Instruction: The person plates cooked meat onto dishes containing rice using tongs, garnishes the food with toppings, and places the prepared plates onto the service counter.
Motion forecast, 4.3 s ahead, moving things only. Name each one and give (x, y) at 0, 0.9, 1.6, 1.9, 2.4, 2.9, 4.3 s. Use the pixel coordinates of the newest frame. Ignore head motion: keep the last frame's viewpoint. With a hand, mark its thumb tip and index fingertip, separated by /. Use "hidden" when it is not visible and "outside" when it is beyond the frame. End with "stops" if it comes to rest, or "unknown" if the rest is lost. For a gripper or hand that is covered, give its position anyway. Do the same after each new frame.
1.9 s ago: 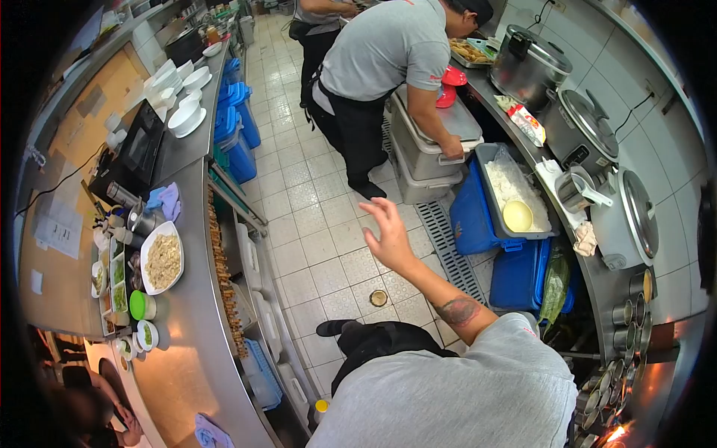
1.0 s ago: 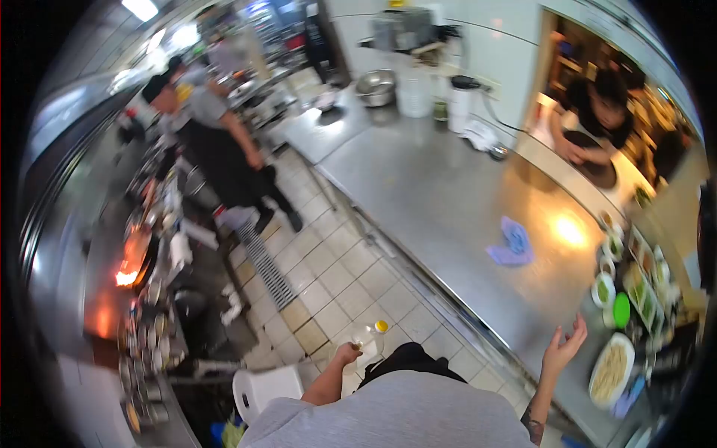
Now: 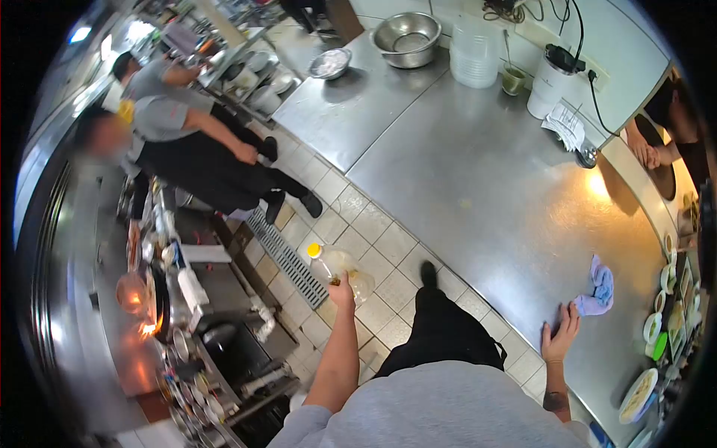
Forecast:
clear plastic oil jug with yellow cap: (343, 274) (272, 147) (254, 109) (265, 91) (324, 16) outside outside
left hand: (347, 273)/(338, 276) (273, 141)/(268, 149) (256, 108)/(253, 113) (269, 90)/(266, 96) (319, 15)/(321, 21) outside outside
right hand: (550, 327)/(566, 307) (391, 129)/(404, 115) (274, 41)/(277, 31) (274, 45)/(278, 37) (312, 20)/(316, 15) outside outside

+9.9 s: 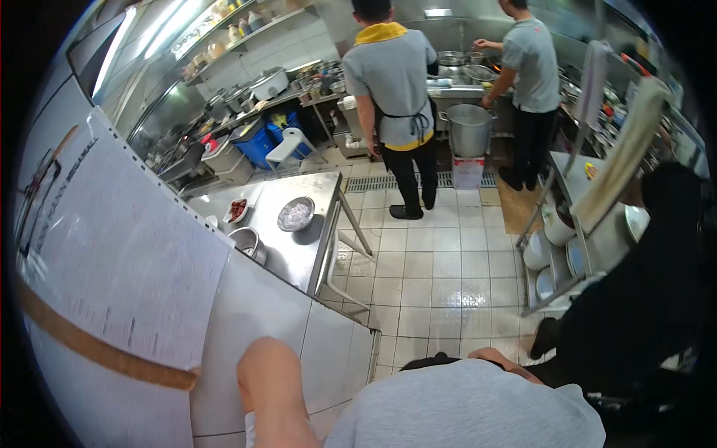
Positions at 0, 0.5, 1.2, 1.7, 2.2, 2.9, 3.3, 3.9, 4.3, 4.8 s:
square white bowl of glazed meat: (236, 211) (236, 211) (236, 211) (236, 211) (236, 211) (236, 211) (221, 200) (197, 199) (185, 208) (171, 216)
left hand: outside (359, 243)/(355, 240) (364, 179)/(357, 179) (338, 163)/(330, 166) (287, 163)/(278, 170) (244, 203)/(242, 211) (229, 193)/(224, 199) (201, 193)/(197, 199) (187, 204)/(184, 210) (168, 215)/(167, 218)
right hand: (470, 365)/(468, 363) (445, 259)/(448, 265) (366, 55)/(368, 44) (294, 93)/(290, 92) (347, 163)/(347, 164) (233, 173)/(233, 176) (257, 171)/(258, 173) (234, 167)/(236, 167) (181, 185)/(180, 187) (150, 205)/(149, 206)

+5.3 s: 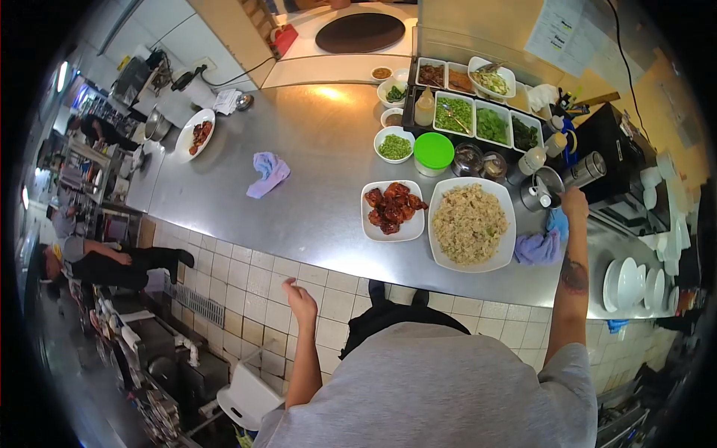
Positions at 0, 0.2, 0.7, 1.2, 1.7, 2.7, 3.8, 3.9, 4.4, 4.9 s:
small metal tongs: hidden (581, 191) (457, 206) (415, 203) (411, 212) (413, 196) (429, 200) (430, 206) (424, 226) (418, 211)
left hand: (300, 290)/(294, 279) (328, 317)/(327, 311) (338, 322)/(337, 320) (337, 341)/(337, 340) (327, 323)/(327, 320) (331, 331)/(331, 328) (330, 335)/(332, 334) (330, 335)/(331, 334) stops
right hand: (562, 193)/(569, 193) (579, 203)/(583, 201) (474, 219)/(479, 207) (427, 209)/(438, 208) (427, 213)/(421, 205) (423, 201)/(427, 195) (438, 203)/(444, 201) (440, 209)/(446, 208) (431, 232)/(439, 240) (421, 217)/(430, 224)

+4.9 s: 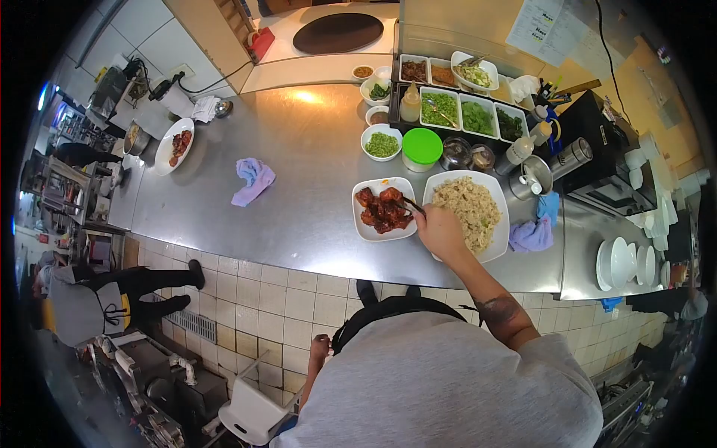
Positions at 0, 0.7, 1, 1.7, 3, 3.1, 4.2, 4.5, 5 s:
square white bowl of glazed meat: (384, 208) (384, 208) (384, 208) (384, 208) (384, 208) (384, 208) (336, 237) stops
small metal tongs: (413, 207) (416, 199) (410, 213) (410, 201) (541, 173) (549, 181) hidden hidden hidden
left hand: (327, 336)/(327, 335) (326, 337)/(326, 335) (325, 336)/(326, 335) (325, 334)/(325, 334) (331, 305)/(335, 317) (343, 284)/(352, 288) (307, 255)/(309, 237) (309, 258)/(307, 242) (314, 262)/(308, 247)
right hand: (418, 213)/(426, 220) (423, 202)/(432, 207) (415, 224)/(425, 226) (422, 215)/(427, 206) (539, 188)/(543, 184) (550, 193)/(553, 195) (528, 248)/(530, 244) stops

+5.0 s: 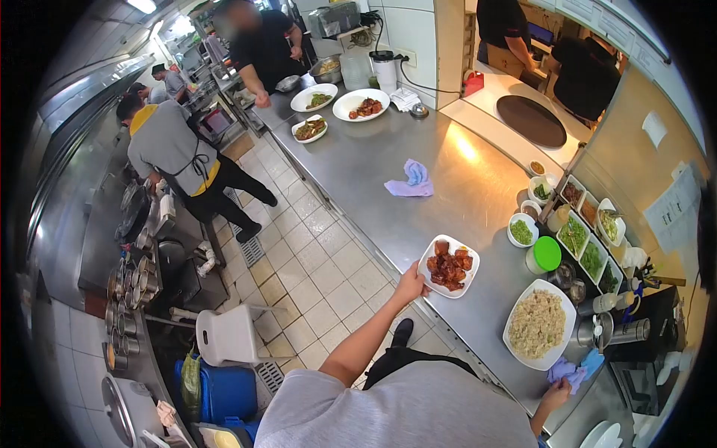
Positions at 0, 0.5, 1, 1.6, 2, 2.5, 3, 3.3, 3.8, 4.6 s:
square white bowl of glazed meat: (448, 267) (457, 257) (470, 217) (472, 214) (472, 214) (472, 214) (470, 216) (466, 219) (457, 219) (455, 229)
purple and blue cloth: (411, 180) (411, 180) (411, 180) (416, 183) (415, 204) (475, 272) (498, 252) (502, 244) (496, 255) (491, 250)
purple cloth: (566, 373) (569, 374) (492, 342) (482, 261) (491, 252) stops
left hand: (420, 276)/(423, 262) (434, 274)/(436, 264) (448, 222)/(452, 218) (402, 201)/(402, 197) (405, 222)/(414, 219) (447, 236)/(454, 237) (459, 236)/(465, 247) (454, 239)/(461, 250) (436, 226)/(434, 238) (438, 215)/(436, 222)
right hand: (560, 382)/(564, 379) (560, 380)/(567, 376) (486, 363)/(489, 362) (473, 284)/(482, 282) (420, 226)/(414, 207) (489, 256)/(491, 262) (495, 235)/(495, 238) (486, 231)/(492, 230) (511, 240)/(517, 241) (479, 260)/(481, 262)

